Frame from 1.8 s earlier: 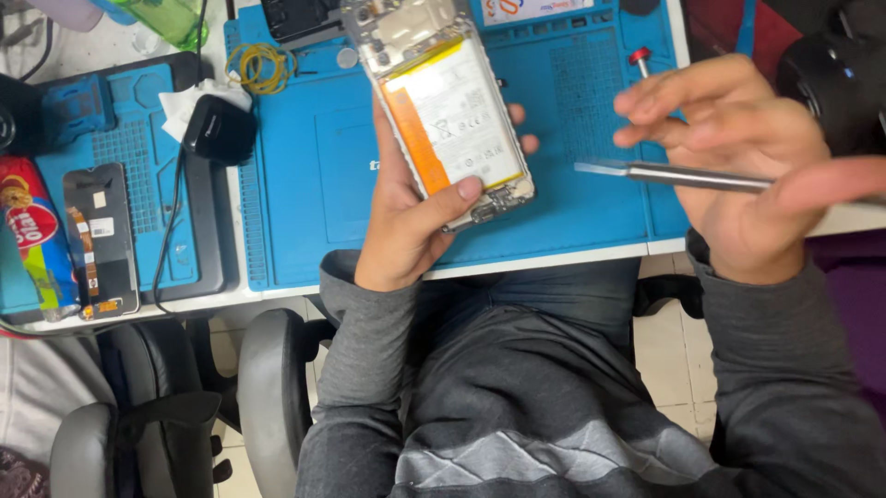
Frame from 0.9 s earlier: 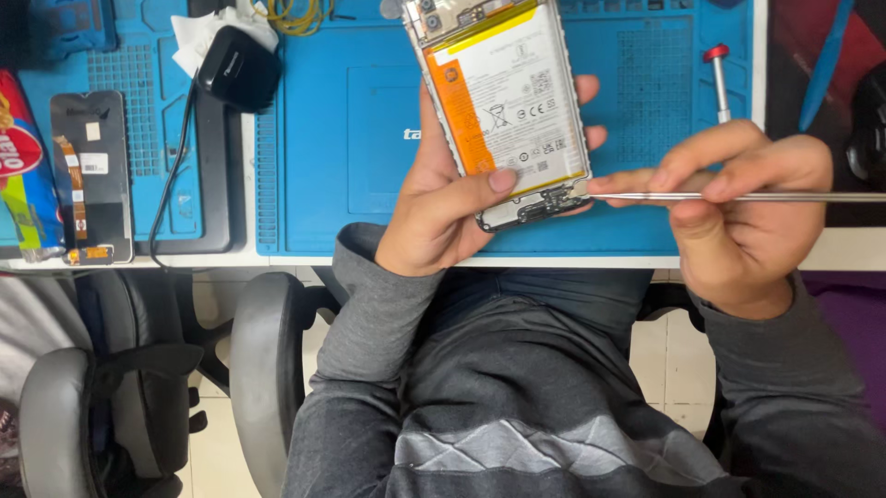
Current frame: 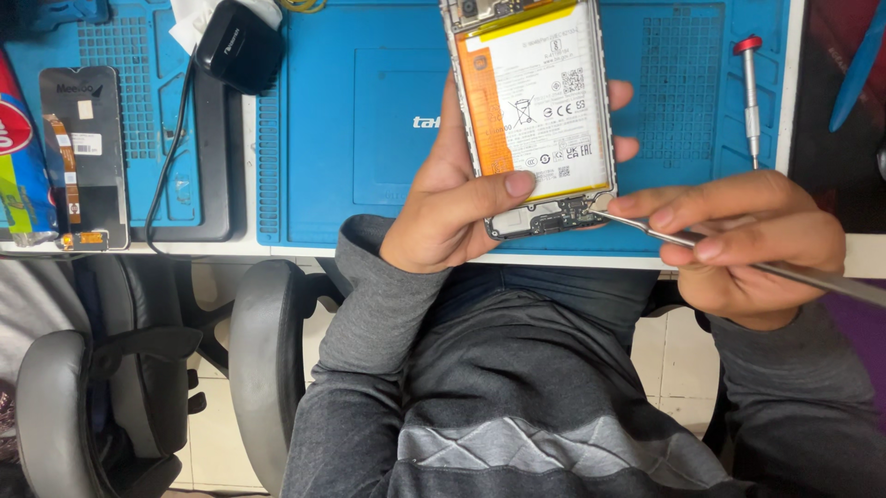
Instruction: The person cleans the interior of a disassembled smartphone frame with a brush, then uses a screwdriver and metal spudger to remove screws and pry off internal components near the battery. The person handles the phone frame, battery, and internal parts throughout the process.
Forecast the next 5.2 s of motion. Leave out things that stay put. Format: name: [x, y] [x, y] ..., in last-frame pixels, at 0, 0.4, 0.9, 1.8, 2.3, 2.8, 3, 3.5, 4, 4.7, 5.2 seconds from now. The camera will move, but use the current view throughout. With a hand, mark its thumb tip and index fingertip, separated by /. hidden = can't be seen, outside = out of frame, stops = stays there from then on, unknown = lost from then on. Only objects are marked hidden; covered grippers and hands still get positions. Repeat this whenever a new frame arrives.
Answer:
opened smartphone with exposed battery: [530, 83] [531, 84] [536, 86] [529, 84] [529, 84] [530, 84] [539, 87] [539, 88] [532, 87] [512, 71] [621, 110]
metal tweezers: [755, 261] [743, 308] [730, 308] [752, 259] [750, 295] [740, 314] [707, 326] [724, 320] [751, 300] [722, 115] [872, 26]
left hand: [532, 182]/[514, 29] [529, 176]/[526, 33] [530, 173]/[526, 33] [536, 179]/[517, 29] [534, 182]/[514, 30] [534, 176]/[525, 37] [534, 178]/[531, 40] [536, 182]/[530, 37] [541, 187]/[507, 25] [579, 175]/[469, 72] [450, 78]/[532, 104]
right hand: [669, 252]/[697, 235] [651, 269]/[676, 264] [652, 268]/[663, 242] [684, 255]/[696, 231] [678, 266]/[692, 257] [649, 273]/[682, 270] [627, 269]/[665, 282] [639, 265]/[685, 276] [652, 243]/[707, 254] [631, 154]/[629, 115] [778, 26]/outside

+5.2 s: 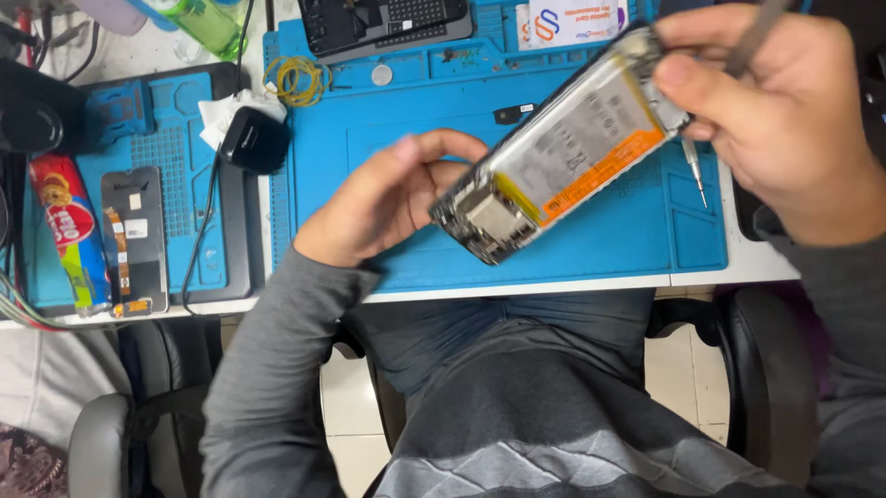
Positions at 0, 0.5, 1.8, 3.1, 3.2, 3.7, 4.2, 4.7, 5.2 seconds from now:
opened smartphone with exposed battery: [565, 145] [550, 136] [522, 156] [516, 193] [515, 192] [517, 168] [518, 166] [511, 185] [519, 184]
metal tweezers: [738, 62] [683, 29] [686, 138] [682, 108] [679, 113] [664, 131] [660, 138] [655, 184] [660, 180]
left hand: [418, 137]/[491, 149] [560, 121]/[556, 113] [492, 91]/[530, 120] [498, 102]/[536, 131] [498, 101]/[536, 129] [506, 103]/[537, 135] [507, 106]/[533, 139] [502, 107]/[540, 135] [508, 111]/[543, 141]
right hand: [668, 70]/[654, 43] [607, 55]/[598, 50] [631, 136]/[654, 118] [614, 118]/[624, 83] [614, 126]/[625, 89] [618, 150]/[625, 114] [607, 157]/[613, 120] [583, 190]/[590, 149] [596, 185]/[594, 145]

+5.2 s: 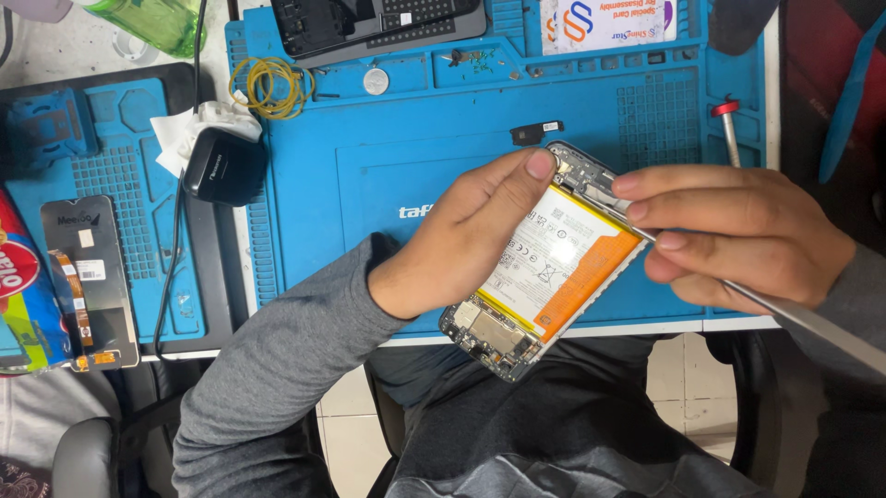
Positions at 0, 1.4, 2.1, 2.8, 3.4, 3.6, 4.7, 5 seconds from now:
opened smartphone with exposed battery: [548, 257] [554, 261] [562, 251] [554, 265] [540, 290] [533, 296] [512, 309] [513, 312]
metal tweezers: [734, 288] [753, 298] [761, 209] [751, 197] [732, 153] [715, 160] [606, 152] [599, 154]
left hand: [540, 165]/[580, 193] [545, 175]/[583, 203] [550, 190]/[559, 214] [556, 202]/[572, 225] [582, 246]/[568, 266] [577, 244]/[565, 267] [577, 253]/[567, 273] [580, 255]/[567, 275]
right hand: [642, 255]/[654, 234] [653, 278]/[685, 252] [708, 222]/[725, 166] [673, 196]/[701, 150] [653, 193]/[635, 199] [646, 204]/[651, 163] [605, 218]/[587, 189] [593, 219]/[577, 194]

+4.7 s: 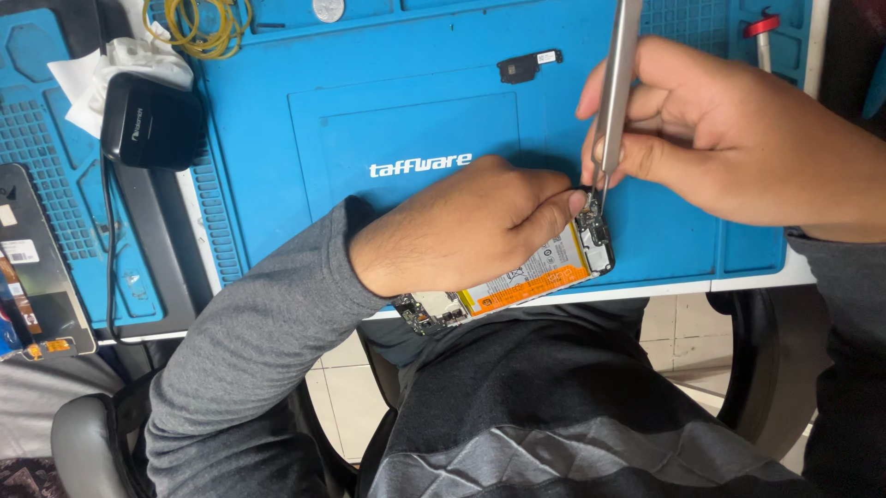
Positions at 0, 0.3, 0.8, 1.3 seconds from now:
opened smartphone with exposed battery: [507, 266] [507, 269] [526, 243] [550, 209]
metal tweezers: [620, 69] [611, 72] [764, 31] [801, 125]
left hand: [583, 200]/[568, 220] [585, 203]/[567, 222] [579, 162]/[575, 192] [574, 156]/[598, 140]
right hand: [615, 155]/[595, 119] [600, 156]/[582, 125] [717, 58]/[674, 62] [757, 154]/[768, 72]

